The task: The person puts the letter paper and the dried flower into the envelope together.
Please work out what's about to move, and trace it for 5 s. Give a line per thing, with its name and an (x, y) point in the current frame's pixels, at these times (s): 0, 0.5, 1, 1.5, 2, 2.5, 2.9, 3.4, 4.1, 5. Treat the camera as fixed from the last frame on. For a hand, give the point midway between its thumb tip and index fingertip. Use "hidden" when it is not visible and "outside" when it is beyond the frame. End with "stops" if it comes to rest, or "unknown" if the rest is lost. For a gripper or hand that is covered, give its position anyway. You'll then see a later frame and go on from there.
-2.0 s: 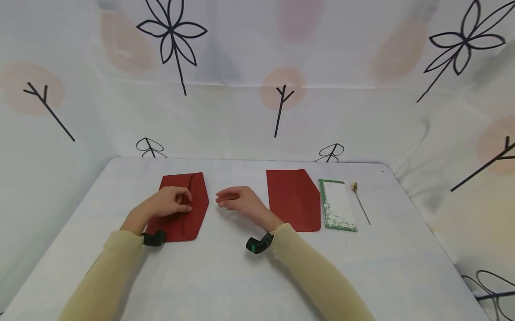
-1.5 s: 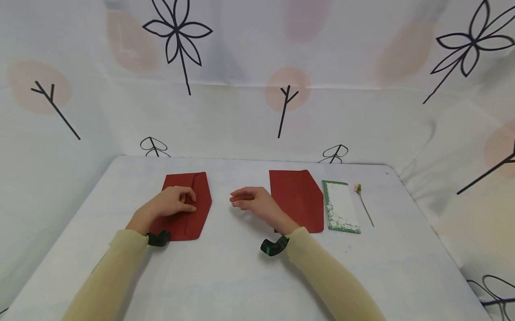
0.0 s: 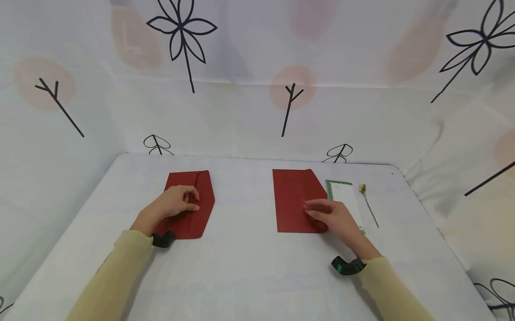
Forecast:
left hand: (204, 205) (204, 205) (204, 205) (203, 205) (204, 205) (203, 206) (216, 204) (246, 198) (284, 198) (301, 199)
right hand: (314, 210) (328, 213) (330, 217) (328, 223) (324, 222) unknown

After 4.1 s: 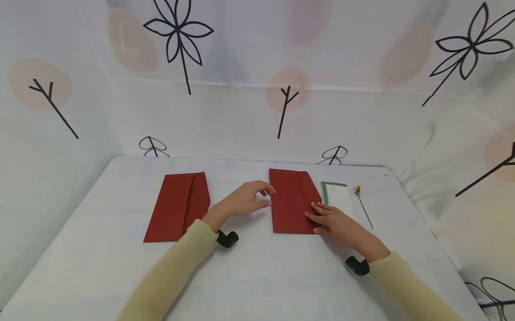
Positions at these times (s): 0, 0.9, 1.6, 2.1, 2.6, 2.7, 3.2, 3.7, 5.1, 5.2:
left hand: (279, 199) (297, 200) (306, 199) (309, 201) stops
right hand: (319, 224) (319, 224) (318, 224) (319, 224) (320, 222) (321, 220) (343, 210) (360, 203) (351, 211) (352, 211)

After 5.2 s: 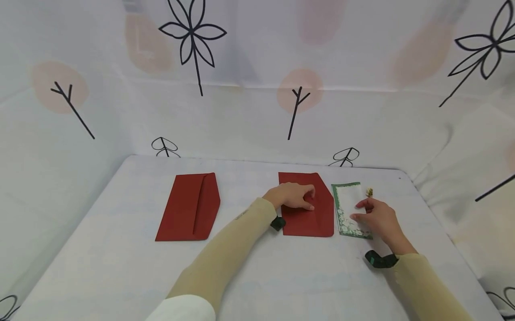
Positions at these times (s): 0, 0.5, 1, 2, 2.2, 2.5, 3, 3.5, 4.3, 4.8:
green-bordered letter paper: (351, 210) (352, 210) (351, 209) (353, 204) (355, 198) (357, 191) (341, 191) (334, 194) (327, 200) (325, 202)
right hand: (364, 214) (364, 212) (371, 208) (376, 206) (379, 201) (382, 193) (365, 194) (354, 197) (343, 201) (341, 204)

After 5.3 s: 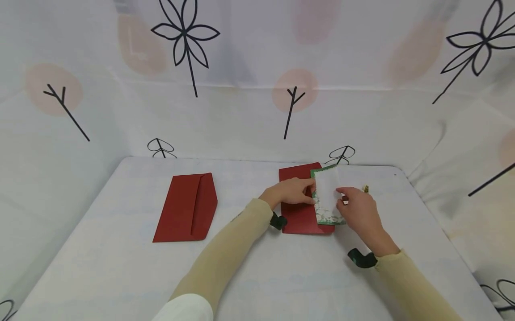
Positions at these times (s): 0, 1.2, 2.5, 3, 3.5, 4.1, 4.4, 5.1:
green-bordered letter paper: (327, 194) (321, 197) (320, 202) (319, 202) (318, 204) (316, 203) hidden hidden
right hand: (347, 198) (334, 201) (332, 203) (330, 205) (329, 208) stops

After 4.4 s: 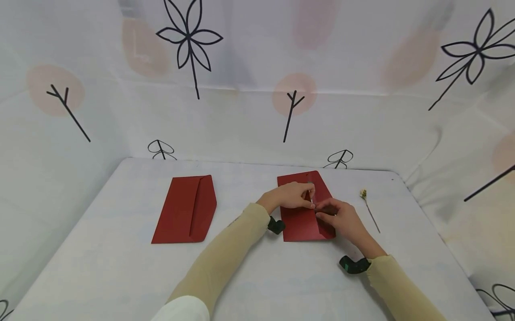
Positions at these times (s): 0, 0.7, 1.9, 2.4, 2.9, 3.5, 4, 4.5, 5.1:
right hand: (326, 212) (325, 213) (326, 213) (332, 214) (340, 215) (365, 214) (387, 209) (389, 213) (383, 215)

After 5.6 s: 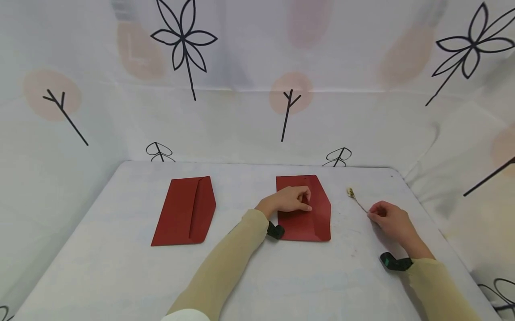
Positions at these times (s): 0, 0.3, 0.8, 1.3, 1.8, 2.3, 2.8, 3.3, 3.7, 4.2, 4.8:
dried flower: (365, 210) (363, 208) (364, 207) (365, 207) (365, 205) (358, 200) (350, 198) (339, 200) (333, 201) (323, 204) hidden
right hand: (380, 215) (379, 214) (379, 215) (380, 215) (380, 213) (373, 208) (361, 205) (347, 205) (339, 206) (330, 211) (324, 214)

